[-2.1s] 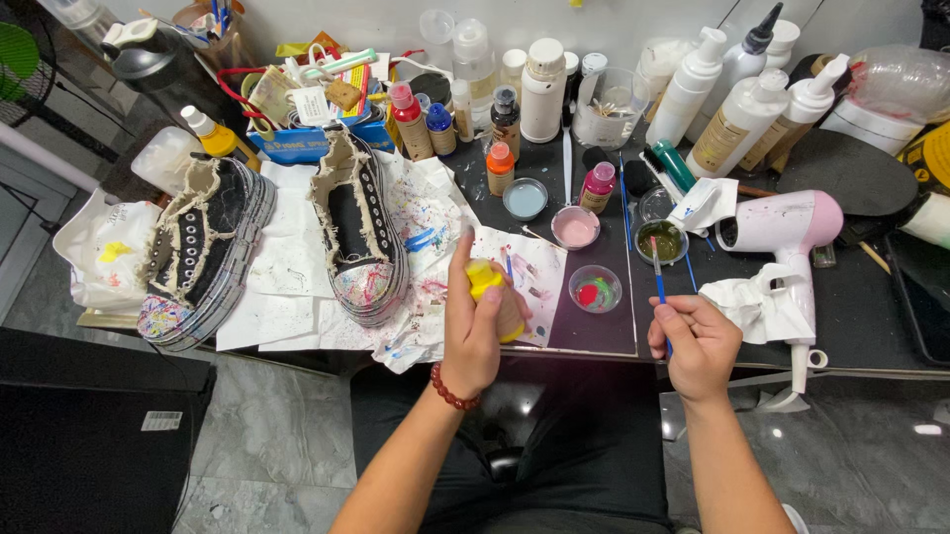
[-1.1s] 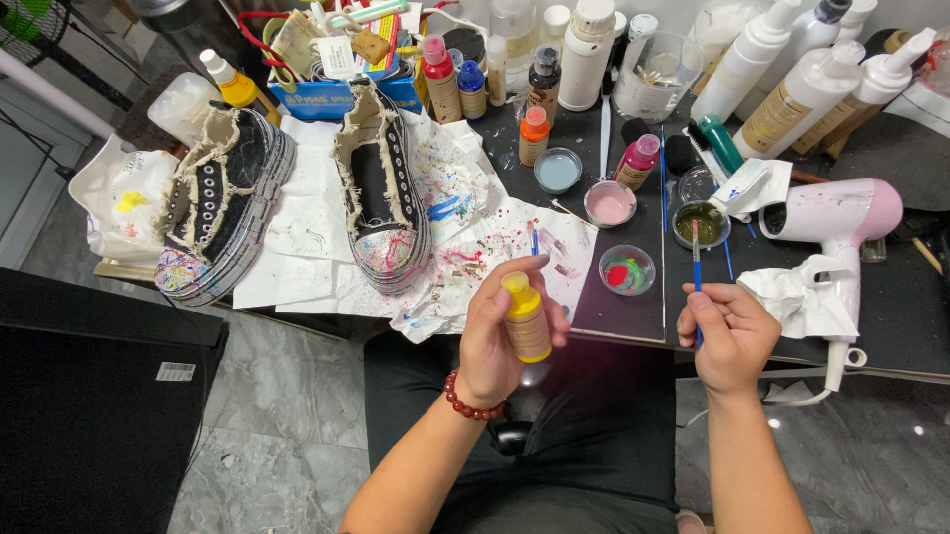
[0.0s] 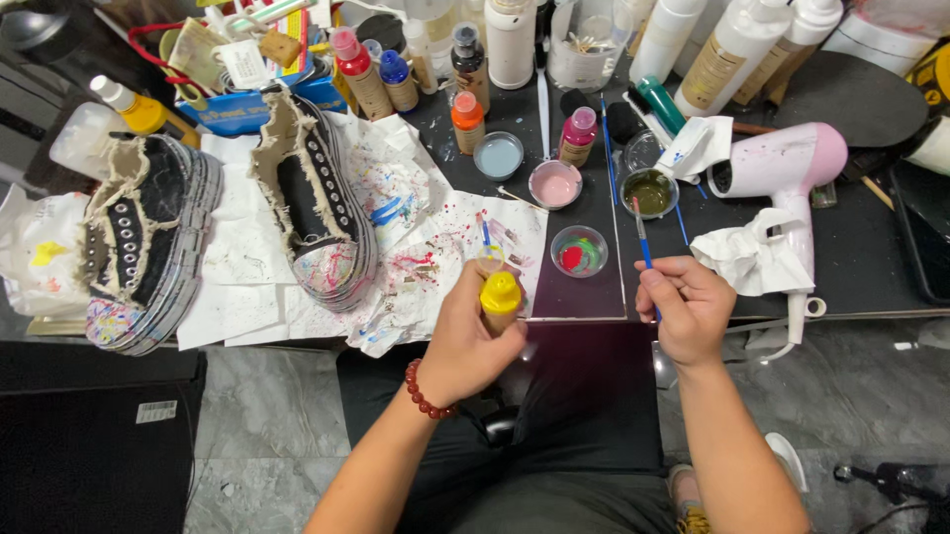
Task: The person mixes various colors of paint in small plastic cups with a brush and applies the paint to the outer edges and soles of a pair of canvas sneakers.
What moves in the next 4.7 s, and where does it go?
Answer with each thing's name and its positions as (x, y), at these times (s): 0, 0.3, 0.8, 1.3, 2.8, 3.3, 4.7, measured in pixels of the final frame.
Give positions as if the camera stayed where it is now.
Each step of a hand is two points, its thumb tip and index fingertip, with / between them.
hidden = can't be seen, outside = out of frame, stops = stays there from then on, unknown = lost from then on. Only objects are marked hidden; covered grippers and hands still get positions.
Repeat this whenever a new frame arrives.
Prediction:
small yellow paint bottle with flip cap: (500, 301) (536, 243) (560, 216) (569, 222) (515, 197) (409, 109) (419, 107)
long blue-handled paintbrush: (647, 260) (649, 258) (644, 261) (649, 261) (671, 263) (688, 204) (644, 211)
left hand: (523, 323)/(512, 279) (518, 248)/(548, 211) (563, 235)/(578, 222) (569, 234)/(578, 228) (535, 225)/(514, 159) (436, 124)/(382, 69) (439, 117)/(393, 72)
right hand: (650, 273)/(642, 268) (655, 273)/(645, 270) (649, 275)/(642, 274) (655, 276)/(646, 273) (672, 267)/(671, 241) (669, 206)/(651, 213) (609, 220)/(610, 224)

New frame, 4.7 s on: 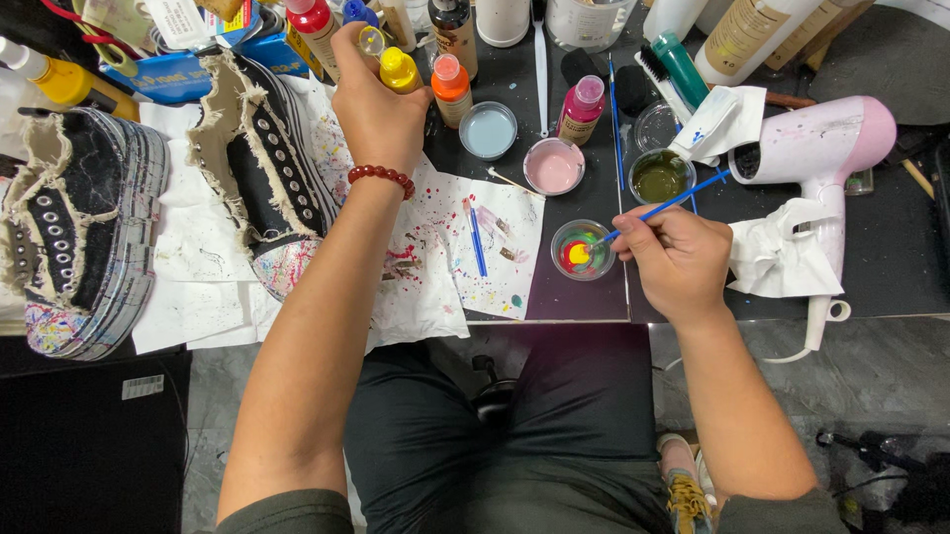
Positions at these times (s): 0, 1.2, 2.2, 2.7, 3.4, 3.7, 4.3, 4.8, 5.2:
long blue-handled paintbrush: (663, 206) (666, 204) (688, 210) (665, 225) (653, 249) (711, 217) (711, 244) (559, 353) (412, 378)
left hand: (422, 83)/(363, 28) (398, 78)/(372, 11) (431, 268)/(404, 234) (373, 403)/(338, 374) (402, 397)/(363, 365) (402, 399)/(362, 369) (401, 399)/(364, 373) (386, 426)/(376, 404) (403, 393)/(399, 371)
right hand: (623, 216)/(623, 219) (633, 206)/(630, 222) (661, 211)/(650, 215) (628, 224)/(627, 232) (619, 242)/(622, 243) (700, 216)/(675, 228) (687, 240)/(673, 244) (548, 354)/(543, 342) (432, 394)/(409, 389)

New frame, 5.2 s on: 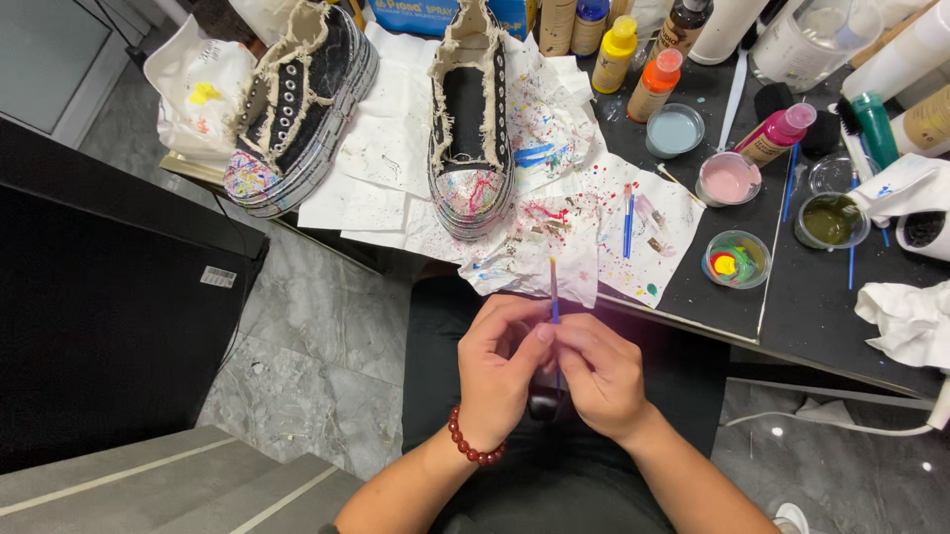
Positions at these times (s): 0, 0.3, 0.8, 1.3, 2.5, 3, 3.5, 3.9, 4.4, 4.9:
long blue-handled paintbrush: (555, 320) (529, 310) (518, 302) (524, 288) (531, 300) (495, 304) (511, 298) (530, 292) (536, 282) (851, 268)
left hand: (548, 329)/(547, 309) (529, 312)/(520, 286) (518, 301)/(504, 267) (512, 307)/(488, 303) (536, 301)/(515, 259) (498, 309)/(472, 262) (494, 300)/(492, 264) (511, 295)/(509, 254) (507, 306)/(503, 294) (500, 302)/(505, 292)
right hand: (562, 344)/(547, 331) (534, 320)/(523, 304) (522, 311)/(511, 299) (527, 302)/(518, 298) (536, 309)/(528, 313) (493, 303)/(485, 298) (509, 306)/(503, 303) (529, 296)/(529, 288) (537, 286)/(534, 280) (857, 290)/(850, 259)

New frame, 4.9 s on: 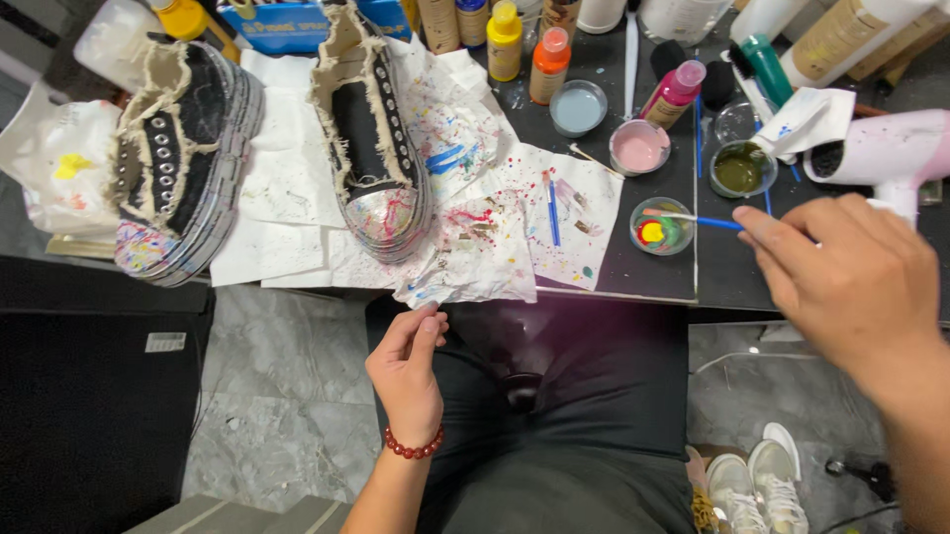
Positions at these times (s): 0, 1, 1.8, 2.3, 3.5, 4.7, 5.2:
long blue-handled paintbrush: (750, 228) (733, 203) (730, 229) (520, 328) (455, 315) (451, 322) (447, 303)
left hand: (433, 322)/(437, 310) (419, 333)/(423, 360) (405, 269)/(303, 242) (379, 278)/(291, 263) (440, 336)/(418, 327) (451, 328)/(419, 292) (458, 311)/(430, 279)
right hand: (759, 249)/(747, 221) (739, 226)/(740, 215) (736, 249)/(721, 223) (510, 329)/(505, 318) (455, 318)/(456, 315) (453, 326)/(448, 324) (444, 304)/(445, 301)

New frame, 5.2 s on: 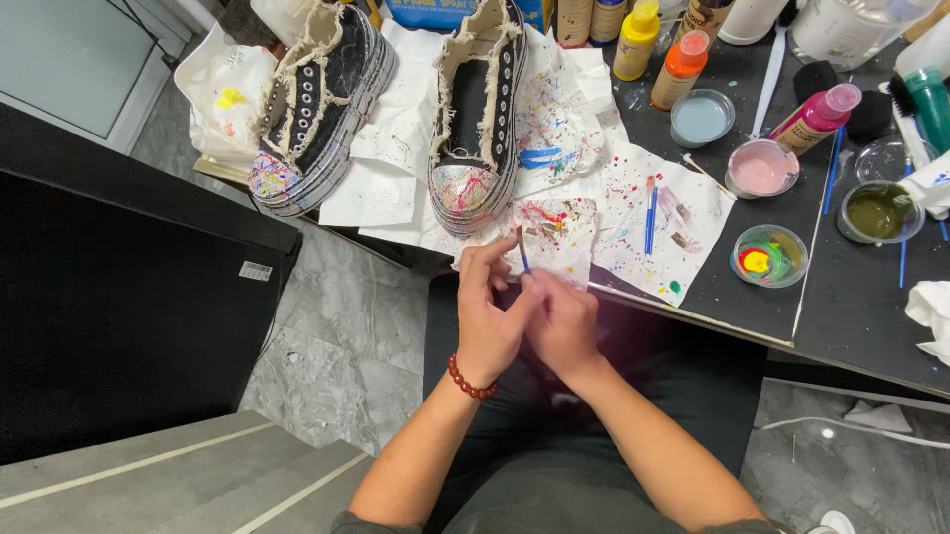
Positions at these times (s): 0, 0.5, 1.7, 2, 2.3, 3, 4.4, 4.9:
long blue-handled paintbrush: (530, 282) (551, 303) (886, 246) (882, 241) (878, 243) (882, 240) (878, 241) (887, 242)
left hand: (540, 291)/(520, 254) (537, 304)/(525, 274) (519, 314)/(517, 334) (513, 315)/(514, 333) (511, 314)/(515, 330) (514, 314)/(518, 325) (521, 322)/(526, 333) (722, 311)/(728, 265)
right hand: (525, 282)/(527, 280) (554, 310)/(550, 300) (897, 256)/(890, 246) (886, 253)/(887, 248) (885, 258)/(889, 253) (895, 250)/(907, 254) (887, 254)/(896, 252) (898, 267)/(867, 221)

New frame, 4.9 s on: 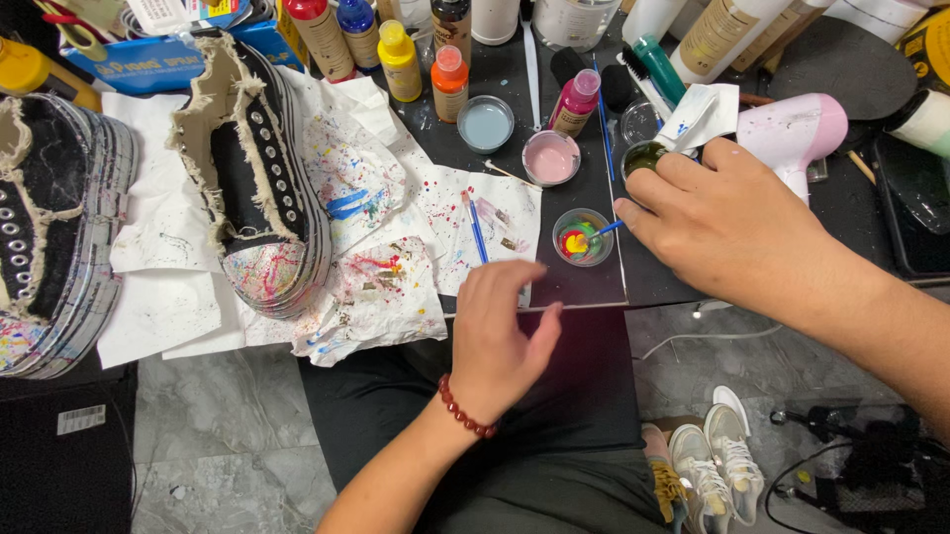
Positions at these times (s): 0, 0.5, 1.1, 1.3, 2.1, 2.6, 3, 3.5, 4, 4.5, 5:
long blue-handled paintbrush: (646, 214) (635, 224) (632, 319) (624, 338) (653, 411) (640, 431) (631, 461) (626, 462) (608, 481) (615, 462) (600, 488)
clear plastic cup with red, green and yellow paint: (583, 239) (584, 243) (570, 315) (564, 335) (541, 389) (539, 399) (532, 424) (520, 446) stops
left hand: (551, 309)/(538, 271) (576, 270)/(576, 194) (570, 341)/(539, 278) (569, 358)/(529, 302) (558, 409)/(494, 367) (556, 418)/(486, 372) (545, 452)/(479, 385) (538, 474)/(468, 414) (536, 478)/(465, 414) (537, 477)/(466, 413) (538, 472)/(462, 406)
right hand: (659, 233)/(627, 199) (665, 248)/(598, 211) (655, 335)/(595, 279) (646, 352)/(595, 280) (634, 410)/(632, 394) (612, 432)/(605, 409) (611, 456)/(605, 433) (607, 446)/(609, 424) (576, 474)/(581, 449) (583, 441)/(585, 424) (572, 491)/(570, 465)

